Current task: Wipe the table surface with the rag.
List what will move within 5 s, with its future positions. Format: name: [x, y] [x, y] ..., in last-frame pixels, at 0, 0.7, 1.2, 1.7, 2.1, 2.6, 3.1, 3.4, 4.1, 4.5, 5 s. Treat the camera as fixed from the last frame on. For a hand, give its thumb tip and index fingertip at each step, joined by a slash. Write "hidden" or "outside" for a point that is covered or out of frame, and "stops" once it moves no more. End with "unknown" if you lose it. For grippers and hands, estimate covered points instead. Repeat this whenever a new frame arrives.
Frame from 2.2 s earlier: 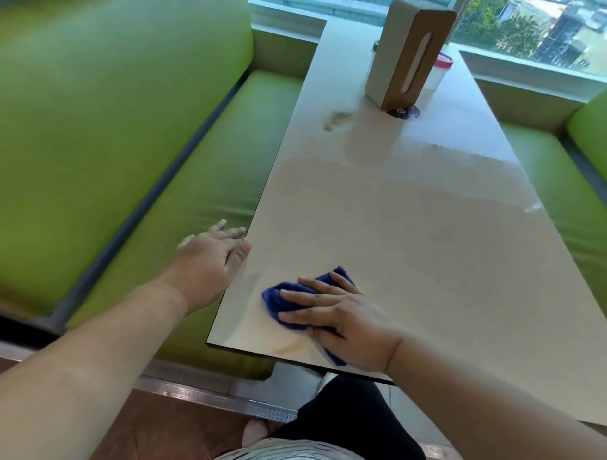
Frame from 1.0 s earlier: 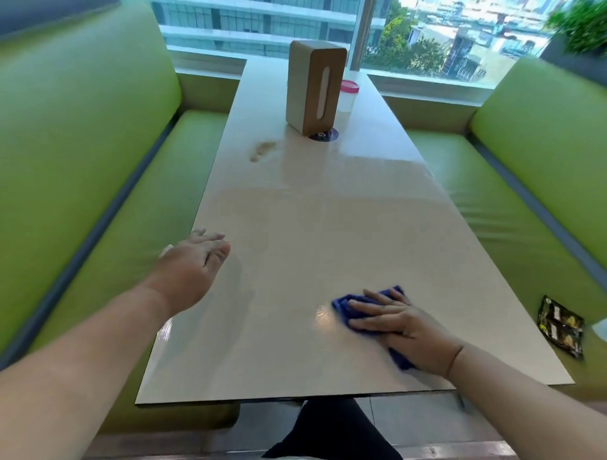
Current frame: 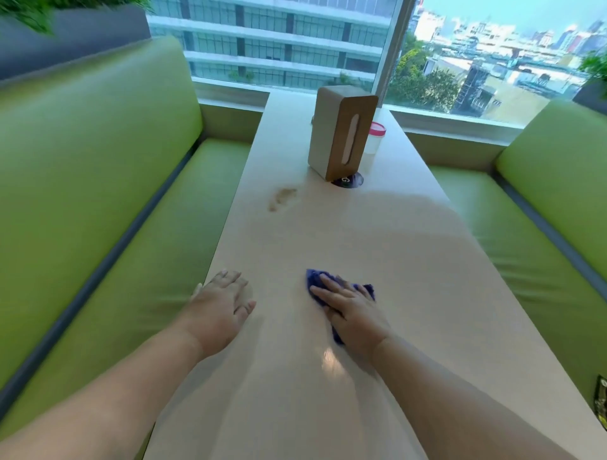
blue cleaning rag: [339, 298] [299, 229] [315, 223] [336, 205] [306, 195] [309, 191] [295, 192] [308, 193] [295, 204] [287, 198] [275, 214]
left hand: [252, 296]/[247, 274] [243, 242]/[240, 233] [255, 237]/[238, 222] [258, 236]/[239, 218] [256, 238]/[239, 225] [261, 246]/[239, 239] [257, 233]/[239, 220] [257, 229]/[239, 221] [253, 235]/[238, 220] stops
right hand: [325, 301]/[310, 284] [277, 234]/[273, 218] [300, 230]/[289, 215] [324, 209]/[317, 194] [296, 196]/[287, 185] [297, 195]/[286, 182] [282, 196]/[269, 185] [297, 197]/[283, 186] [289, 207]/[271, 199] [291, 197]/[275, 188] [264, 218]/[262, 199]

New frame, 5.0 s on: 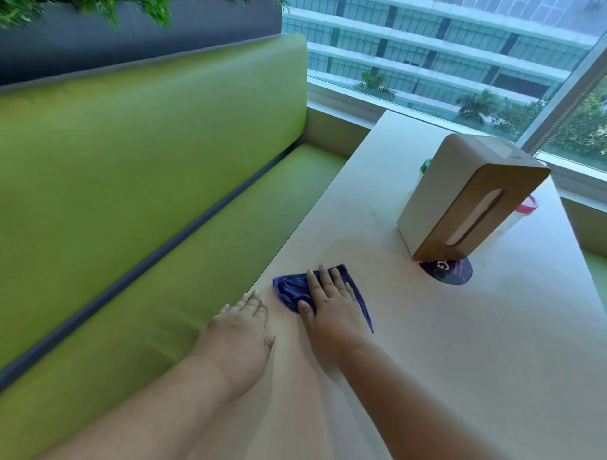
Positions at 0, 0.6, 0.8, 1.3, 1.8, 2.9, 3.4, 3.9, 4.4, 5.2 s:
blue cleaning rag: [321, 293] [351, 295] [327, 299] [317, 290] [311, 266] [294, 295] [297, 339] [321, 342] [284, 333] [286, 381]
left hand: [274, 325]/[268, 287] [276, 325]/[269, 287] [276, 325]/[270, 288] [291, 340]/[267, 288] [281, 331]/[268, 287] [253, 356]/[251, 309] [248, 363]/[251, 321] [252, 356]/[249, 316] [204, 400]/[226, 333] [203, 404]/[212, 368]
right hand: [302, 296]/[312, 265] [343, 297]/[335, 273] [320, 300]/[309, 275] [299, 295]/[297, 271] [310, 271]/[305, 258] [273, 301]/[275, 268] [274, 348]/[277, 307] [304, 346]/[306, 307] [274, 337]/[268, 299] [272, 394]/[264, 345]

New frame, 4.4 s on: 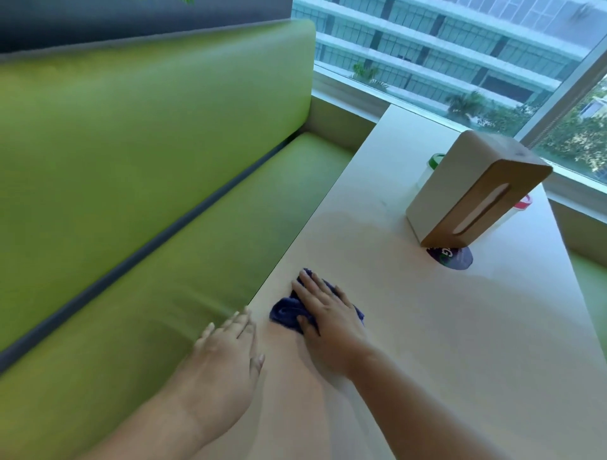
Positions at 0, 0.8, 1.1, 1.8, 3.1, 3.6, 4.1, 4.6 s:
blue cleaning rag: [311, 305] [319, 346] [313, 354] [403, 372] [275, 372] [267, 397] [389, 450] outside
left hand: [258, 356]/[260, 303] [254, 361]/[247, 335] [255, 378]/[246, 364] [259, 364]/[257, 332] [176, 437]/[187, 369] [130, 442]/[130, 364] outside/[212, 391] outside/[263, 416]
right hand: [302, 309]/[295, 274] [308, 356]/[296, 314] [299, 361]/[287, 323] [393, 372]/[392, 333] [263, 380]/[251, 338] [250, 405]/[248, 357] [372, 449]/[373, 399] outside

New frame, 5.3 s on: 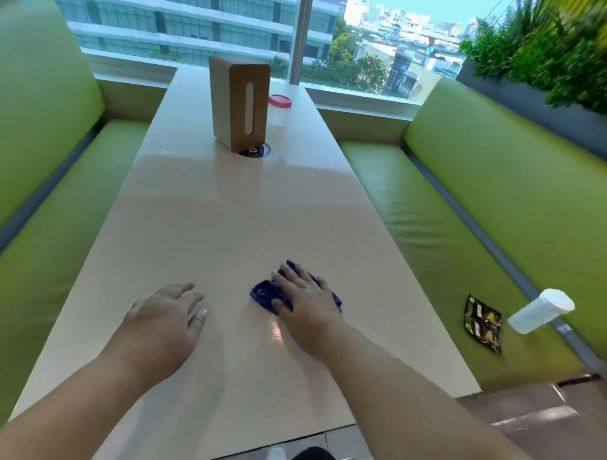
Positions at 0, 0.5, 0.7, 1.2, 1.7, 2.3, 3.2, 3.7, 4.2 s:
blue cleaning rag: [292, 292] [387, 315] [325, 353] [272, 398] [177, 435] outside [433, 353] [453, 350] [288, 385]
left hand: [203, 304]/[204, 286] [199, 334]/[194, 310] [197, 357]/[192, 327] [65, 452]/[56, 410] outside/[19, 418] outside/[12, 414] [255, 409]/[259, 368] [289, 389]/[291, 349] [268, 374]/[256, 325]
right hand: [275, 295]/[273, 269] [369, 312]/[373, 287] [307, 357]/[300, 320] [257, 407]/[238, 367] [162, 443]/[144, 397] outside/[85, 427] [428, 352]/[422, 326] [455, 350]/[442, 335] [282, 331]/[261, 316]

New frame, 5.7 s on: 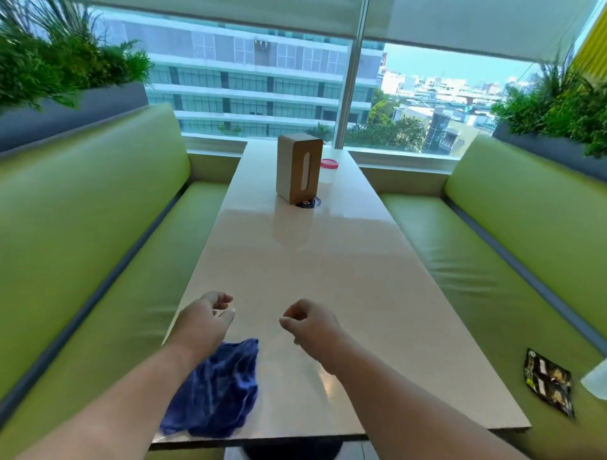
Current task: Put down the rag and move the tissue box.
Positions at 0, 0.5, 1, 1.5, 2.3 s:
left hand: [231, 310]/[234, 301] [316, 272]/[315, 265] [316, 175]/[300, 168] [307, 145]/[281, 122] [285, 149]/[278, 160]
right hand: [282, 319]/[284, 320] [355, 264]/[355, 265] [343, 200]/[340, 203] [319, 176]/[319, 179] [332, 171]/[334, 173]

